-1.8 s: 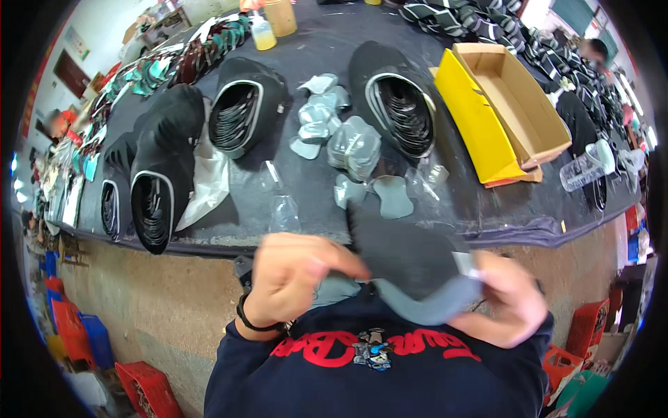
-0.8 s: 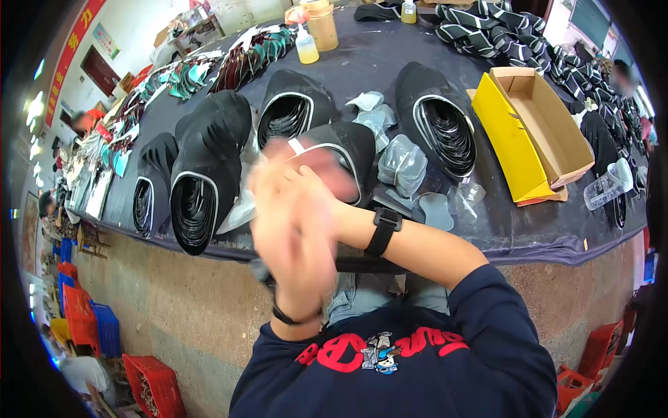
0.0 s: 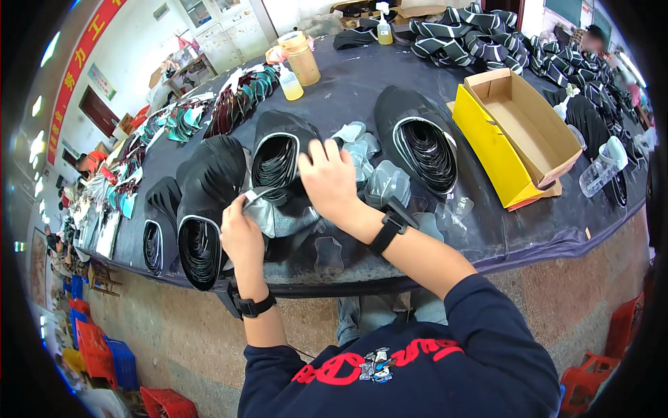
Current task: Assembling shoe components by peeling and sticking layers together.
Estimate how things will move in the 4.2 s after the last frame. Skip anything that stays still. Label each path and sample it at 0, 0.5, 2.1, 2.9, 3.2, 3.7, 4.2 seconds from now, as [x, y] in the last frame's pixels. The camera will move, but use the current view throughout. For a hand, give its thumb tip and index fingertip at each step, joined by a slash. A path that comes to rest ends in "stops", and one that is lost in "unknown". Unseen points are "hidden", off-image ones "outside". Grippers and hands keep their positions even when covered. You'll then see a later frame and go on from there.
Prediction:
translucent grey heel patch: [386, 234] [386, 234] [421, 264] [435, 272] [432, 264] [425, 257] [413, 250]
left hand: [242, 215]/[241, 197] [288, 230]/[252, 191] [406, 277]/[401, 263] [413, 274]/[416, 267] [417, 266]/[414, 261] [404, 262]/[403, 266] [366, 252]/[380, 259]
right hand: [308, 170]/[310, 164] [314, 275]/[316, 253] [432, 270]/[426, 256] [428, 269]/[423, 259] [430, 265]/[422, 256] [430, 256]/[421, 245] [433, 254]/[426, 239]

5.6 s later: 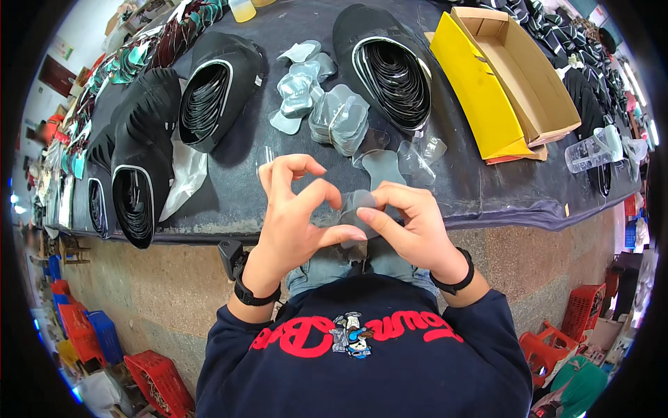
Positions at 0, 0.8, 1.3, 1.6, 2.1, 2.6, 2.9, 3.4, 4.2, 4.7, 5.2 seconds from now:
black shoe upper with white trim: [383, 68] [383, 68] [383, 68] [383, 68] [383, 68] [383, 68] [383, 68] [383, 68] [330, 162] [390, 158] [387, 158]
translucent grey heel patch: [358, 211] [361, 214] [360, 218] [396, 207] [430, 202] [428, 198] [411, 212] [430, 206] [493, 192] [454, 237] [447, 234]
left hand: [350, 214]/[331, 205] [329, 198]/[324, 211] [338, 212]/[325, 216] [263, 160]/[284, 169] [428, 199]/[424, 168] [223, 238]/[231, 147] [324, 190]/[345, 121] [403, 76]/[399, 68] [275, 224]/[275, 164] [356, 204]/[402, 180] [400, 215]/[410, 179]
right hand: [364, 214]/[366, 210] [371, 210]/[375, 214] [366, 229]/[365, 211] [406, 210]/[405, 200] [439, 201]/[445, 201] [441, 204]/[441, 205] [425, 220]/[422, 218] [497, 200]/[444, 203] [487, 199]/[495, 186] [441, 234]/[459, 222] [438, 225]/[464, 218]

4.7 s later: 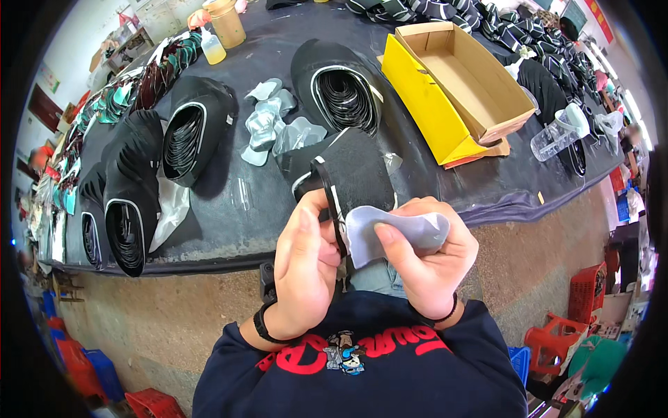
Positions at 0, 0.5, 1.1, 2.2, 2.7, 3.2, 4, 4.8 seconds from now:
black shoe upper with white trim: [344, 176] [341, 176] [334, 174] [321, 172] [315, 190] [312, 197] [317, 203] [328, 192]
translucent grey heel patch: [391, 231] [382, 228] [361, 215] [340, 201] [356, 211] [373, 215] [416, 225] [384, 220]
clear backing film: hidden hidden hidden hidden hidden hidden [458, 231] [401, 202]
left hand: [297, 210]/[341, 189] [333, 215]/[346, 187] [321, 221]/[323, 187] [309, 202]/[316, 173] [355, 228]/[354, 193] [376, 246]/[373, 218] [370, 226]/[360, 188] [375, 241]/[360, 212]
right hand: [379, 230]/[393, 217] [374, 222]/[393, 211] [394, 199]/[404, 210] [381, 237]/[380, 207] [360, 203]/[365, 190] [360, 217]/[356, 207] [485, 250]/[468, 215] [411, 190]/[413, 178]

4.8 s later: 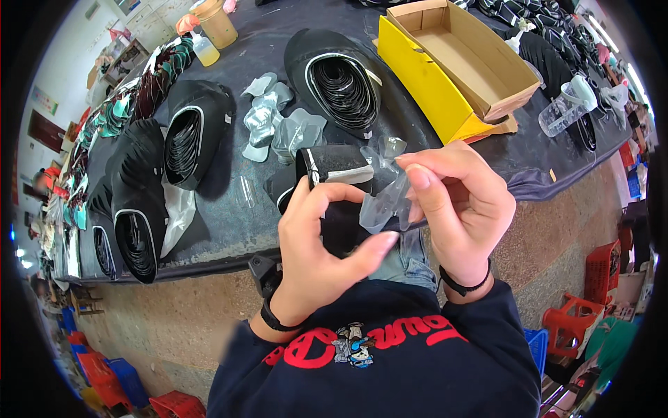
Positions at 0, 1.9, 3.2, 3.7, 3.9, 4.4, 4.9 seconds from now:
black shoe upper with white trim: [329, 183] [321, 190] [308, 196] [309, 195] [310, 194] [309, 192] [295, 185]
translucent grey heel patch: [382, 209] [362, 211] [361, 204] [357, 199] [364, 196] [389, 174] [372, 202]
left hand: [376, 231]/[360, 201] [351, 222]/[353, 207] [357, 227]/[358, 210] [339, 206]/[340, 204] [342, 209]/[343, 211] [313, 201]/[316, 188] [330, 200]/[330, 166]
right hand: [409, 175]/[409, 161] [390, 207]/[368, 195] [373, 194]/[367, 179] [360, 203]/[357, 193] [371, 179]/[375, 178] [396, 160]/[394, 154] [361, 200]/[367, 168]

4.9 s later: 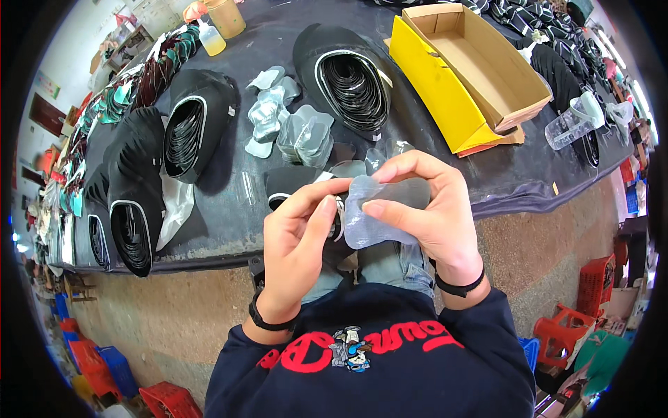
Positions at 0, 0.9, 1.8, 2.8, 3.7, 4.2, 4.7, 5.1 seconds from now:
black shoe upper with white trim: [303, 188] [303, 198] [311, 192] [324, 188] [331, 194] [326, 199] [318, 204] [323, 205]
translucent grey heel patch: [382, 211] [366, 236] [333, 236] [362, 230] [343, 233] [347, 240] [343, 250] [344, 253]
left hand: [339, 205]/[339, 170] [330, 235]/[335, 212] [289, 247]/[266, 215] [354, 248]/[343, 239] [339, 245]/[301, 242] [327, 241]/[334, 216] [308, 259]/[316, 217] [321, 266]/[318, 224]
right hand: [371, 208]/[379, 175] [358, 239]/[364, 207] [363, 223]/[371, 227] [358, 252]/[360, 220] [368, 221]/[386, 174] [373, 230]/[374, 211] [358, 218]/[367, 214] [366, 225]/[366, 207]

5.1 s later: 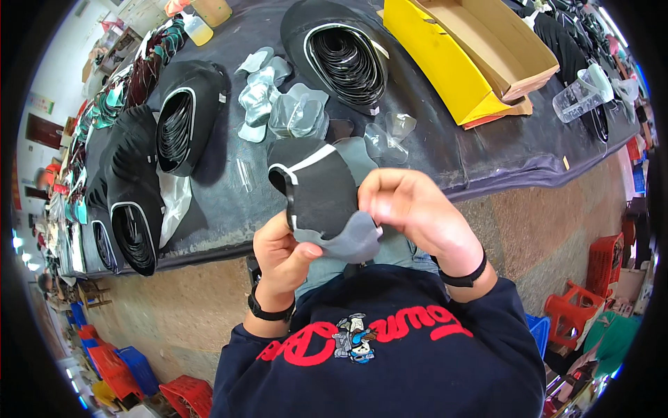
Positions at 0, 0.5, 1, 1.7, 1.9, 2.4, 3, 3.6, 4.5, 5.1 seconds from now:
black shoe upper with white trim: [316, 188] [319, 186] [321, 185] [323, 188] [323, 181] [319, 231] [210, 275] [349, 253] [349, 246] [359, 242]
translucent grey heel patch: [342, 239] [343, 239] [340, 242] [346, 246] [347, 245] [342, 275] [170, 335] [354, 231] [369, 261] [376, 251]
left hand: [318, 255]/[314, 208] [320, 237]/[315, 212] [302, 233]/[308, 199] [317, 221]/[331, 227] [290, 206]/[318, 238] [363, 291]/[352, 211] [238, 314]/[221, 280] [356, 255]/[353, 250] [370, 283]/[349, 281] [366, 277]/[354, 273]
right hand: [364, 207]/[365, 187] [367, 220]/[377, 212] [359, 211]/[385, 178] [345, 233]/[331, 214] [366, 203]/[346, 212] [329, 258]/[344, 237] [369, 267]/[329, 214] [351, 248]/[351, 220] [362, 251]/[364, 248] [367, 260]/[368, 231]

